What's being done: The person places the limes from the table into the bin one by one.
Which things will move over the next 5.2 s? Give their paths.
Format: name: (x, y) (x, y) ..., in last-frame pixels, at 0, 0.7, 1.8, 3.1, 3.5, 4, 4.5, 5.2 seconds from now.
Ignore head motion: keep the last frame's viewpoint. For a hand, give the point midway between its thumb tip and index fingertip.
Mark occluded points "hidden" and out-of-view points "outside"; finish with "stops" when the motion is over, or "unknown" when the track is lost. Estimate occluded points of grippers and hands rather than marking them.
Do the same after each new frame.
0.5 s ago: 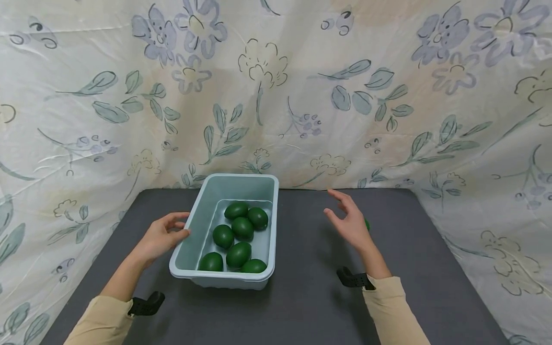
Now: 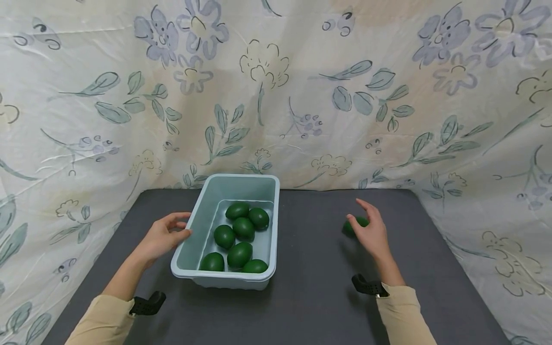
green lime: (355, 226) (356, 226) (354, 222) (324, 197) (311, 189) (288, 185) (265, 189) (248, 195)
right hand: (354, 208) (359, 219) (354, 216) (322, 192) (308, 184) (284, 181) (260, 184) (242, 192)

